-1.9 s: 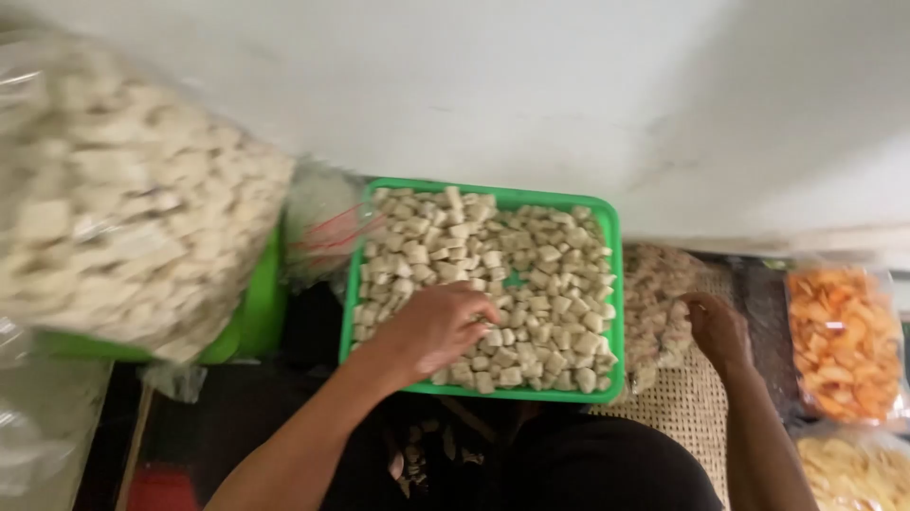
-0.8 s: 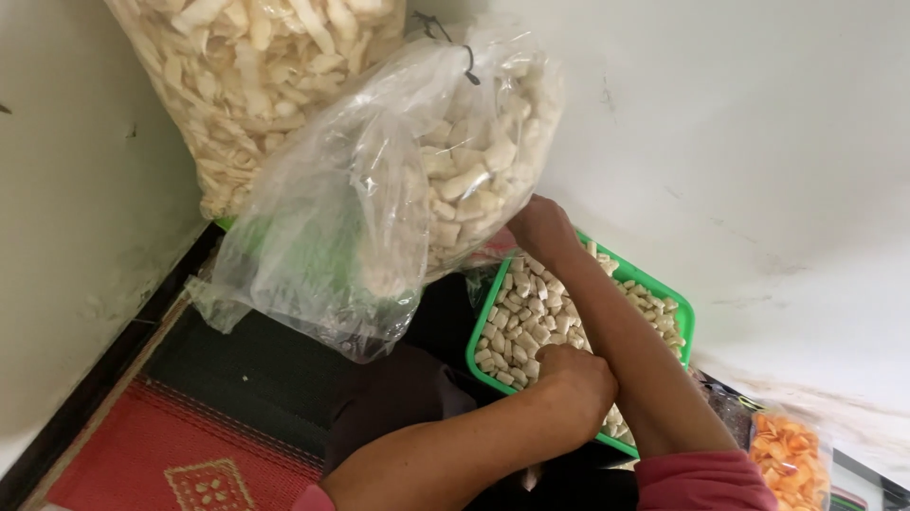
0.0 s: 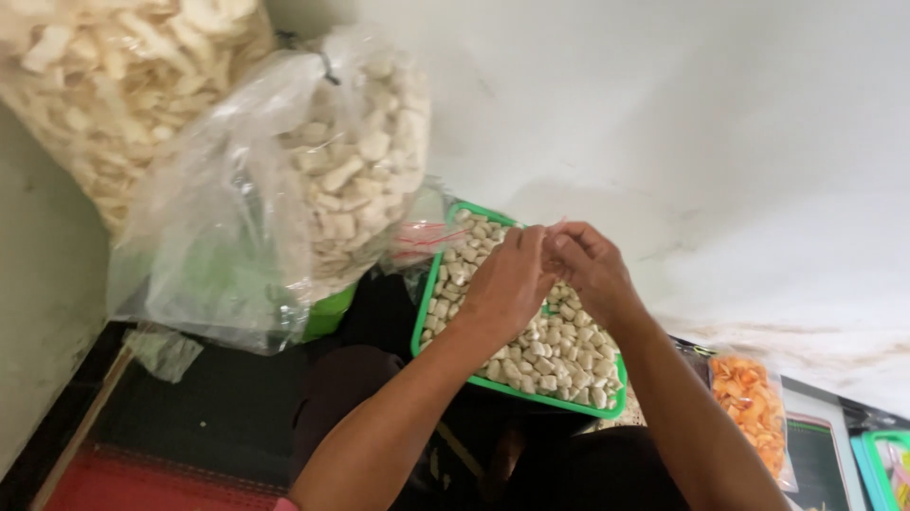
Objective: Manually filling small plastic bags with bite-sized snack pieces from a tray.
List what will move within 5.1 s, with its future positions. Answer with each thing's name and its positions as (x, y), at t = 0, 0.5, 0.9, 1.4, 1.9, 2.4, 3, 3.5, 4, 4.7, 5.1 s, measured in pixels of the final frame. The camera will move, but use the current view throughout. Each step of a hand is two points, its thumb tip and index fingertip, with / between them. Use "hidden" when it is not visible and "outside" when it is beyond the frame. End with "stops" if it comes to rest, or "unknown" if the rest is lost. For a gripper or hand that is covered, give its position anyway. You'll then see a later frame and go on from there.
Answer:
small clear zip bag: (547, 263) (570, 312) (560, 328) (568, 321) (566, 308) (551, 310) (549, 320) (549, 297) (554, 291) stops
left hand: (547, 274)/(535, 235) (553, 290)/(560, 289) (551, 305)/(549, 298) (565, 307)/(557, 296) (570, 303)/(557, 297) (552, 316)/(535, 307) (538, 313)/(535, 311) (531, 286)/(531, 286) (538, 277)/(539, 280) (537, 289)/(542, 291) (534, 292)/(540, 295)
right hand: (557, 239)/(549, 231) (584, 291)/(583, 266) (573, 301)/(573, 290) (572, 299)/(574, 271) (586, 294)/(591, 265) (582, 306)/(577, 300) (570, 312)/(570, 308) (609, 309)/(606, 285) (564, 329)/(555, 318) (573, 288)/(571, 283) (570, 286)/(569, 283)

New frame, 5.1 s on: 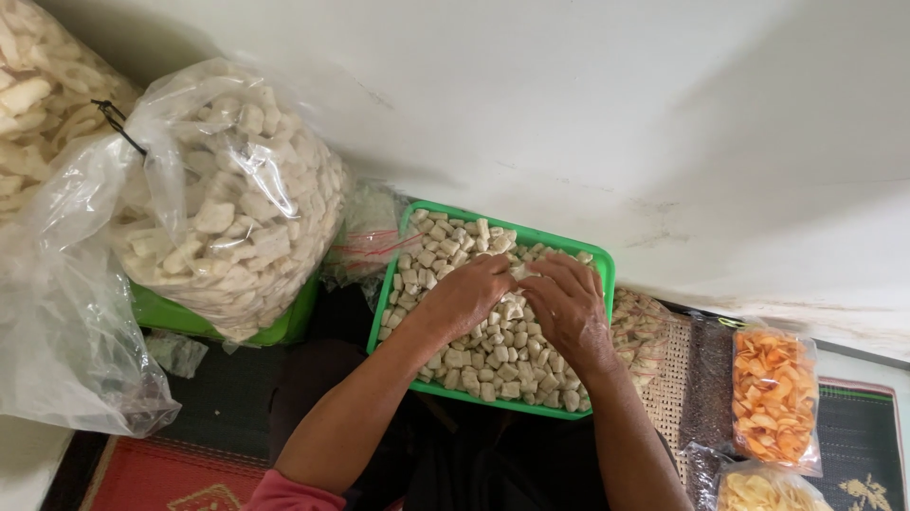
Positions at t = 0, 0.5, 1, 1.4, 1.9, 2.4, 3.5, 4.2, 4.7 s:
left hand: (495, 287)/(501, 290) (488, 259)/(491, 262) (488, 260)/(487, 263) (498, 280)/(501, 284) stops
right hand: (522, 286)/(522, 282) (542, 295)/(537, 271) (521, 316)/(522, 306) (547, 281)/(556, 277) (525, 293)/(519, 281) (514, 304)/(522, 292) (576, 292)/(572, 278) (534, 280)/(535, 274) (529, 297)/(528, 282)

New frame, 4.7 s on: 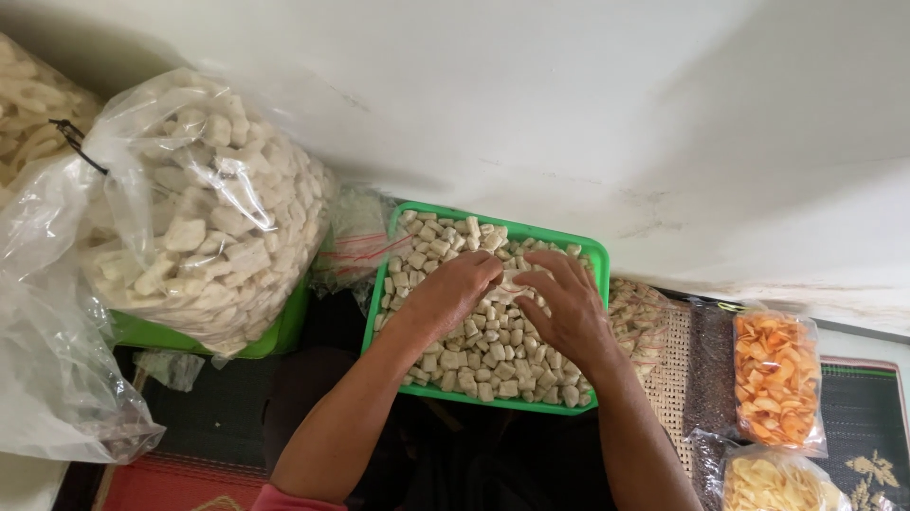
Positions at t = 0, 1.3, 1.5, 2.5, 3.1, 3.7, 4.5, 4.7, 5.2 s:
right hand: (518, 295)/(516, 280) (534, 300)/(539, 285) (547, 276)/(558, 261) (517, 296)/(526, 288) (572, 303)/(564, 283) (543, 276)/(542, 272) (526, 290)/(534, 284) (540, 285)/(538, 273) (534, 289)/(528, 274)

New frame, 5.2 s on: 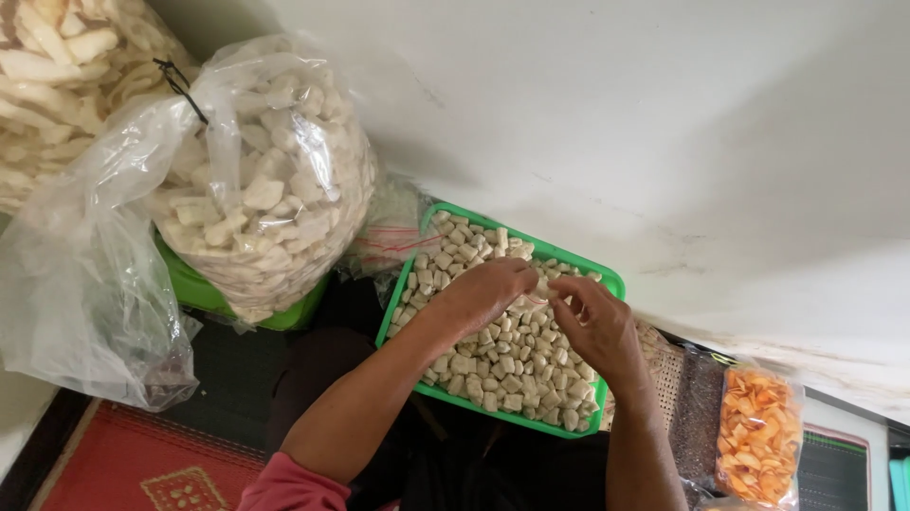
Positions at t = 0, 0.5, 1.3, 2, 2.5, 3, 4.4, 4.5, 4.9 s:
small clear zip bag: (529, 301) (530, 300) (542, 286) (537, 298) (533, 319) (536, 307) (534, 310) (529, 318) (530, 322)
left hand: (510, 285)/(525, 289) (511, 282)/(525, 287) (519, 278)/(522, 280) (518, 287)/(525, 286) (516, 303)/(524, 302) (518, 296)/(531, 293) (511, 300)/(519, 300) (513, 302)/(518, 304) (516, 309)/(523, 311)
right hand: (556, 303)/(553, 287) (546, 308)/(542, 292) (592, 303)/(586, 292) (586, 294)/(596, 276) (552, 308)/(543, 302) (580, 302)/(572, 295) (555, 306)/(561, 296) (546, 313)/(542, 302) (543, 316)/(542, 312)

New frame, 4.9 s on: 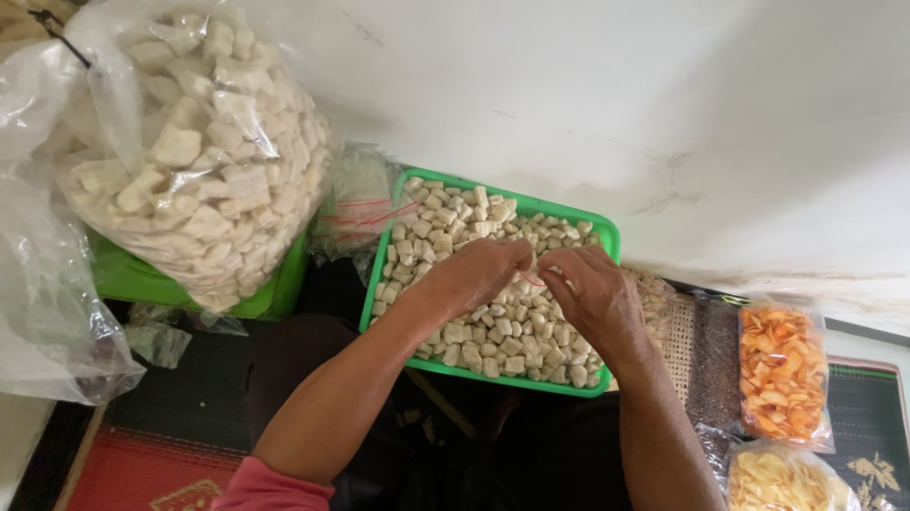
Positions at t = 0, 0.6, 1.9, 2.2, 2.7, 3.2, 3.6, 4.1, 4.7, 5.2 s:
small clear zip bag: (529, 280) (527, 280) (528, 275) (530, 277) (528, 278) (528, 279) (531, 286) (542, 285) (644, 269) (667, 342)
left hand: (512, 269)/(521, 270) (513, 271)/(521, 273) (531, 290)/(532, 268) (532, 306)/(540, 261) (528, 296)/(536, 271) (530, 304)/(531, 274) (534, 276)/(539, 267) (538, 269)/(546, 264) (526, 250)/(537, 243) (489, 235)/(498, 218)
right hand: (542, 271)/(540, 266) (557, 277)/(539, 274) (546, 286)/(533, 276) (547, 280)/(544, 277) (547, 287)/(537, 278) (540, 286)/(536, 280) (552, 283)/(555, 276) (559, 272)/(559, 264) (673, 276)/(679, 267) (688, 338)/(689, 332)

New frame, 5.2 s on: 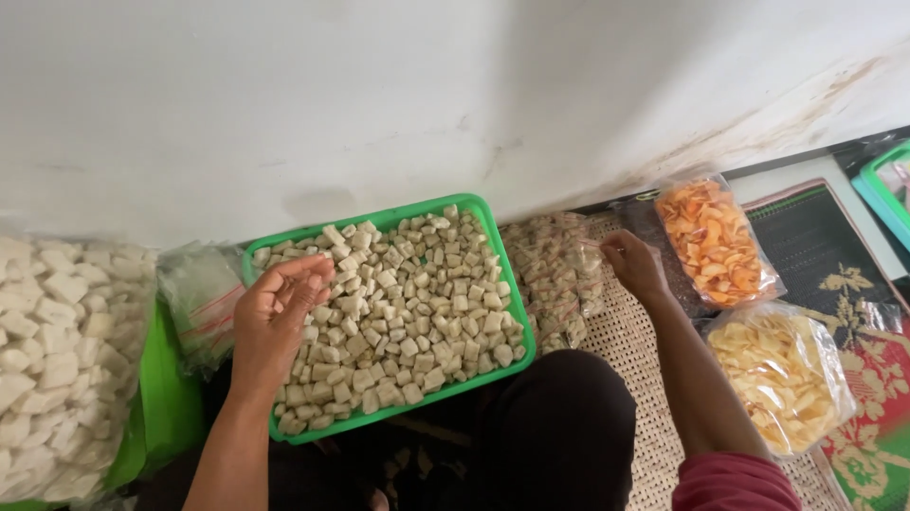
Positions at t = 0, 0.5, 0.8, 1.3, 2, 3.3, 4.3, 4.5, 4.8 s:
small clear zip bag: (586, 265) (535, 241) (519, 227) hidden hidden hidden hidden hidden hidden
small clear zip bag: hidden hidden hidden hidden hidden (328, 226) (388, 292) stops
left hand: (314, 280)/(321, 257) (300, 276)/(309, 257) (309, 292)/(318, 273) (341, 310)/(349, 300) (310, 323)/(298, 318) (236, 282)/(224, 243) (389, 304)/(391, 297) (405, 298)/(385, 303) (405, 299)/(381, 305)
right hand: (601, 252)/(601, 246) (539, 229)/(537, 224) (534, 218)/(532, 205) (347, 207)/(337, 213) (197, 278)/(193, 267) (358, 219)/(351, 216) (393, 276)/(387, 266) (397, 269)/(387, 259) (395, 284)/(376, 279)

